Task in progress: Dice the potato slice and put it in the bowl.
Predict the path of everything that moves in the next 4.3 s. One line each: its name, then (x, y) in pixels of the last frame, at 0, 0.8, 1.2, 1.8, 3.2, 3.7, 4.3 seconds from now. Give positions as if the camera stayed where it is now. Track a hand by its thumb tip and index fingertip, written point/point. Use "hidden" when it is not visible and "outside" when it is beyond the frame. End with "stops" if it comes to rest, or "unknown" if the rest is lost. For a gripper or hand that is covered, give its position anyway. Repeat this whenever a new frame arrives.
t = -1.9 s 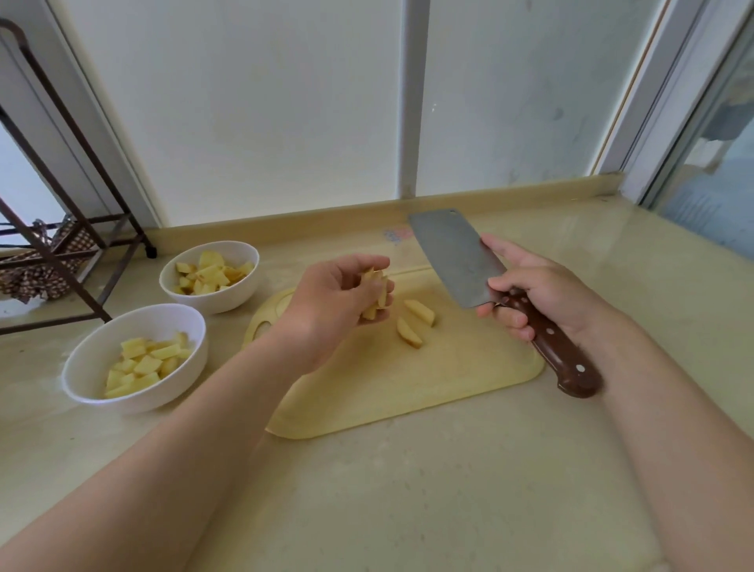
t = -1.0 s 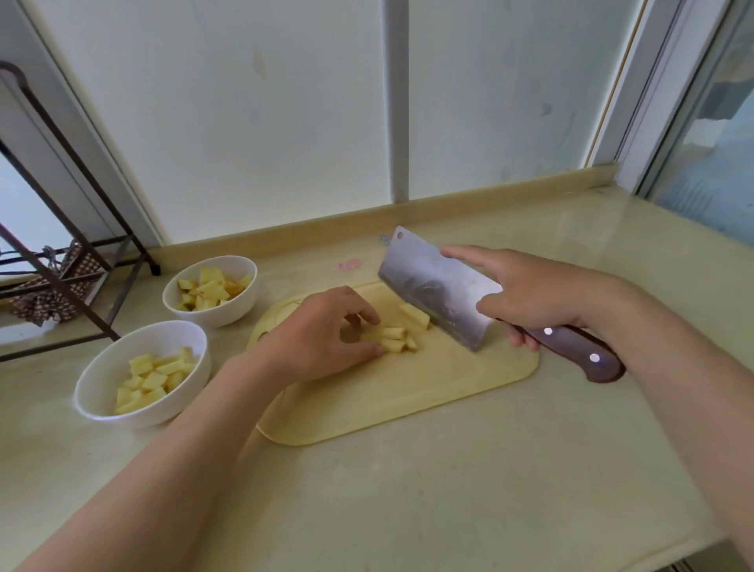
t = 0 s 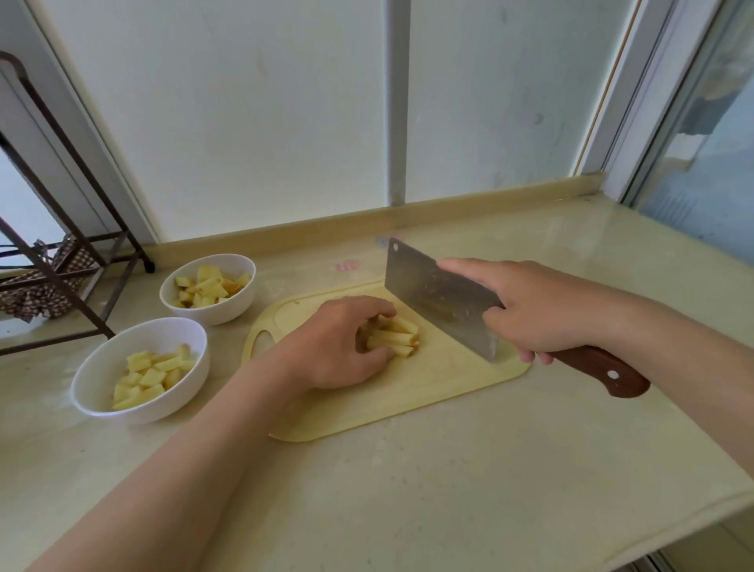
cleaver with brown wooden handle: (462, 309) (440, 328) (442, 329) (445, 334) (454, 340) (439, 363) (427, 321)
left hand: (393, 348)/(400, 307) (406, 343)/(392, 328) (396, 360)/(398, 328) (393, 357)/(376, 343) (401, 348)/(408, 341) (400, 344)/(408, 341) (388, 357)/(386, 344)
right hand: (495, 304)/(431, 250) (470, 329)/(415, 261) (476, 332)/(422, 265) (481, 344)/(422, 272) (491, 351)/(427, 274) (472, 382)/(410, 289) (459, 334)/(414, 251)

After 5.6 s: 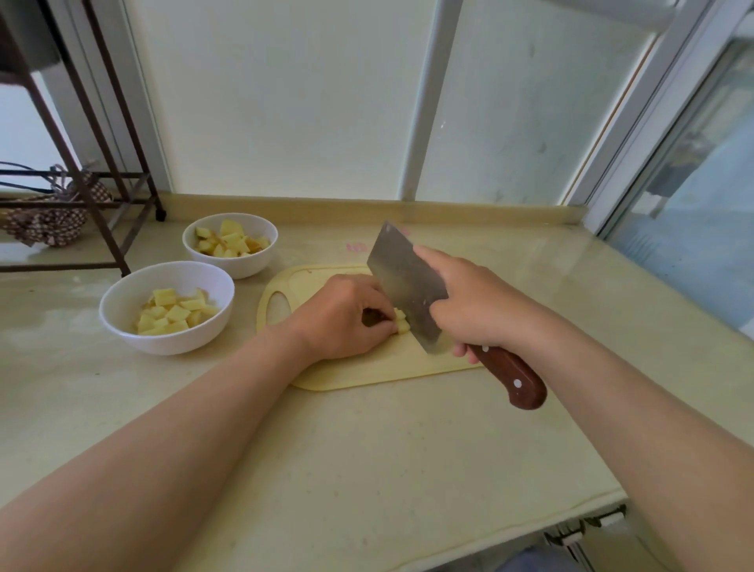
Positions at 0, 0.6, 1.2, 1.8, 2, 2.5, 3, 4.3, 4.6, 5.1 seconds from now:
cleaver with brown wooden handle: (419, 295) (483, 319) (442, 331) (440, 332) (441, 331) (441, 329) (440, 329) (250, 296) (241, 294) (245, 299)
bunch of cut potato pieces: (398, 320) (401, 307) (402, 314) (405, 311) (405, 311) (409, 309) (412, 306) (206, 272) (181, 289) (182, 299)
left hand: (393, 326)/(393, 320) (410, 339)/(397, 273) (394, 324)/(386, 301) (347, 294)/(364, 293) (373, 300)/(385, 291) (413, 333)/(405, 287) (412, 323)/(418, 280) (217, 279)/(237, 249) (180, 298)/(202, 283) (205, 287)/(229, 280)
right hand: (445, 304)/(411, 235) (506, 339)/(488, 280) (446, 341)/(438, 286) (445, 343)/(441, 289) (445, 343)/(442, 292) (447, 342)/(443, 294) (451, 345)/(442, 296) (270, 306)/(254, 260) (269, 305)/(255, 251) (277, 299)/(250, 247)

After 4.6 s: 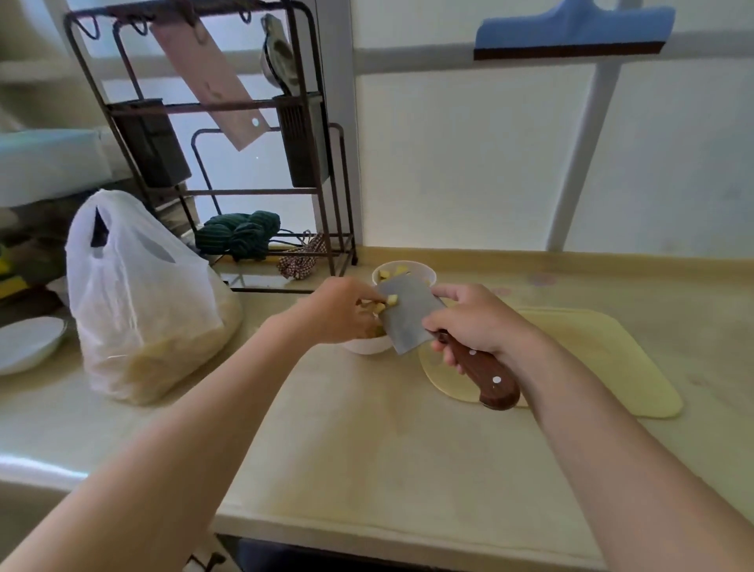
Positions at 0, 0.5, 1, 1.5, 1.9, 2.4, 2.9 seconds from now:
cleaver with brown wooden handle: (413, 317) (417, 321) (440, 310) (558, 323) (605, 346) (604, 356) (605, 366)
left hand: (375, 316)/(386, 308) (391, 310)/(405, 307) (367, 289)/(379, 297) (488, 294)/(537, 314) (518, 326)/(523, 324) (495, 328)/(495, 317) (492, 328)/(494, 316)
right hand: (433, 326)/(424, 288) (439, 323)/(422, 285) (459, 321)/(451, 283) (576, 339)/(576, 303) (631, 363)/(620, 323) (630, 376)/(646, 375) (611, 373)/(653, 399)

